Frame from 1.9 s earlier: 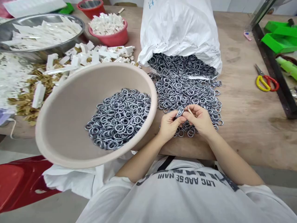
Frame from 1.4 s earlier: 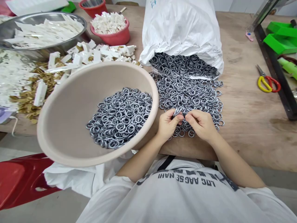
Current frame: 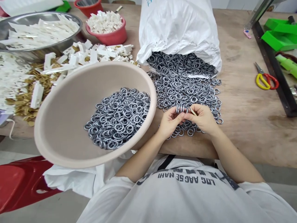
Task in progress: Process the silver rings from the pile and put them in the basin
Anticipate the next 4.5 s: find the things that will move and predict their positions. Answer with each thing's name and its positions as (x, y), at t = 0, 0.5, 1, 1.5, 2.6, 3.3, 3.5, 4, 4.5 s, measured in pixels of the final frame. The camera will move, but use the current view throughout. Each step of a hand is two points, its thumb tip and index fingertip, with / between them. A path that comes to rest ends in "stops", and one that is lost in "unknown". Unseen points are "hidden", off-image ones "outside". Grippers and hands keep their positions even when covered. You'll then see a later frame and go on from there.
small scraper blade with cream handle: (193, 111) (194, 106) (197, 106) (185, 114) (139, 110) (178, 136) (181, 139) (186, 133) (179, 142)
stack of silver rings: hidden hidden hidden hidden hidden (170, 135) (173, 138) (178, 138) (175, 140)
left hand: (186, 114)/(185, 111) (186, 115)/(184, 112) (183, 112)/(183, 113) (183, 114)/(181, 115) (129, 155)/(127, 150) (169, 141)/(169, 141) (176, 143)/(173, 143) (177, 144)/(177, 144) (176, 147)/(176, 147)
right hand: (182, 116)/(189, 117) (184, 109)/(186, 106) (189, 106)/(188, 108) (185, 113)/(185, 118) (130, 118)/(131, 107) (171, 138)/(172, 139) (173, 140)/(177, 141) (180, 138)/(182, 138) (178, 141)/(184, 145)

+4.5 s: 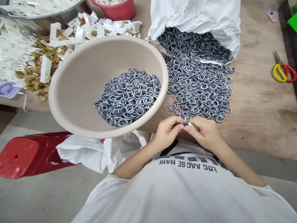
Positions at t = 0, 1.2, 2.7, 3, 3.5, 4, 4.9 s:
small scraper blade with cream handle: (188, 124) (192, 113) (183, 117) (181, 118) (176, 108) (187, 119) (190, 115)
stack of silver rings: (184, 122) (178, 116) (175, 121) (171, 119) (166, 120) (173, 118) (178, 118)
left hand: (185, 128)/(184, 128) (181, 119)/(181, 119) (177, 129)/(177, 131) (172, 125)/(173, 127) (168, 122)/(168, 128) (179, 123)/(179, 122) (184, 124)/(183, 125)
right hand: (187, 123)/(192, 128) (186, 111)/(183, 117) (184, 119)/(185, 123) (180, 120)/(182, 124) (177, 109)/(177, 108) (177, 125)/(184, 126) (184, 118)/(183, 118)

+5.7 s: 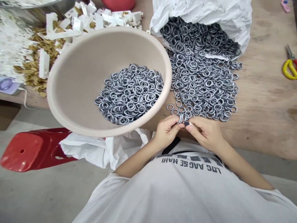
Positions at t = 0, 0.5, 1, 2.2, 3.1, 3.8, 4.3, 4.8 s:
small scraper blade with cream handle: (188, 124) (180, 110) (186, 106) (195, 115) (194, 116) (179, 112) (192, 112) (194, 114)
stack of silver rings: (181, 119) (171, 125) (166, 119) (183, 117) (184, 131) (164, 115) (172, 109) (175, 112)
left hand: (184, 124)/(182, 127) (173, 130)/(174, 135) (169, 122)/(172, 124) (189, 124)/(186, 125) (188, 137)/(184, 136) (171, 117)/(171, 115) (172, 112)/(172, 114) (182, 117)/(179, 116)
right hand: (188, 127)/(189, 130) (177, 111)/(181, 111) (181, 108)/(180, 109) (189, 115)/(186, 117) (191, 120)/(190, 123) (180, 112)/(179, 109) (191, 113)/(189, 112) (186, 116)/(185, 114)

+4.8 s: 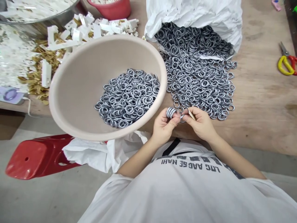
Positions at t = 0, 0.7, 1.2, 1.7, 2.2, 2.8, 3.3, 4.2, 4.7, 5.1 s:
small scraper blade with cream handle: (191, 114) (193, 115) (185, 121) (192, 115) (186, 125) (188, 116) (189, 115) (190, 120) (188, 122) (188, 122)
stack of silver rings: (171, 113) (179, 118) (173, 116) (175, 122) (172, 119) (176, 121) (176, 120) (173, 117) stops
left hand: (179, 118)/(176, 117) (185, 126)/(184, 123) (179, 121)/(178, 122) (181, 128)/(182, 129) (178, 124)/(178, 124) (181, 126)/(183, 127) (181, 125)/(184, 125) (179, 121)/(180, 123) (178, 121)/(181, 119) (178, 121)/(180, 118)
right hand: (183, 116)/(182, 115) (184, 117)/(185, 116) (182, 125)/(185, 127) (188, 117)/(189, 122) (183, 128)/(189, 132) (182, 118)/(183, 122) (183, 117)/(184, 122) (181, 121)/(186, 126) (180, 123)/(182, 129) (180, 123)/(182, 129)

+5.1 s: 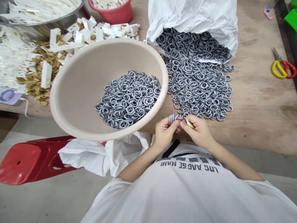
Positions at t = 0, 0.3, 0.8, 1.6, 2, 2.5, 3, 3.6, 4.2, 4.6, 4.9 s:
small scraper blade with cream handle: (188, 123) (189, 123) (188, 123) (188, 124) (188, 125) (191, 122) (195, 120) (190, 119) (192, 118) (193, 115) (187, 123)
stack of silver rings: (172, 118) (172, 118) (172, 118) (173, 118) (173, 119) (171, 118) (178, 120) (180, 121) (180, 120) (179, 119) (177, 118)
left hand: (179, 121)/(180, 119) (179, 121)/(180, 119) (178, 121)/(180, 119) (179, 121)/(180, 120) (178, 122)/(180, 120) (178, 121)/(180, 118) (183, 125)/(185, 120) (185, 125)/(185, 130) (185, 125)/(184, 130) (183, 124)/(183, 125) (182, 123)/(181, 124)
right hand: (180, 123)/(182, 129) (181, 123)/(182, 129) (181, 124)/(182, 130) (181, 124)/(182, 130) (181, 125)/(184, 131) (184, 123)/(185, 128) (186, 121)/(188, 125) (183, 122)/(186, 117) (184, 120)/(187, 119) (189, 116)/(189, 119) (185, 126)/(187, 129)

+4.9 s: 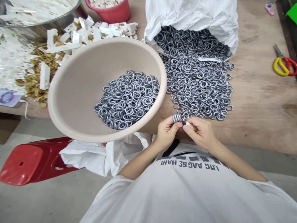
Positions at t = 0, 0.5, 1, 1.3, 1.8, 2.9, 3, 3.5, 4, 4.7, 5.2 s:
small scraper blade with cream handle: (187, 123) (192, 116) (201, 126) (204, 119) (206, 122) (204, 121) (204, 122) stops
stack of silver rings: (177, 118) (180, 127) (167, 116) (168, 118) (172, 120) (177, 117) (179, 116) (183, 118) (184, 122) hidden hidden
left hand: (182, 123)/(181, 124) (183, 131)/(183, 132) (169, 118)/(171, 122) (170, 121)/(172, 124) (173, 124)/(175, 125) (180, 122)/(183, 118) (182, 121)/(183, 118) (184, 122)/(183, 121) (184, 128)/(184, 127) (138, 94)/(136, 107) (141, 103)/(136, 112)
right hand: (185, 126)/(187, 129) (188, 119)/(190, 124) (198, 129)/(199, 129) (200, 122)/(200, 124) (202, 121)/(201, 124) (204, 125)/(201, 124) (204, 125)/(200, 124) (203, 126)/(199, 124) (199, 126)/(198, 123) stops

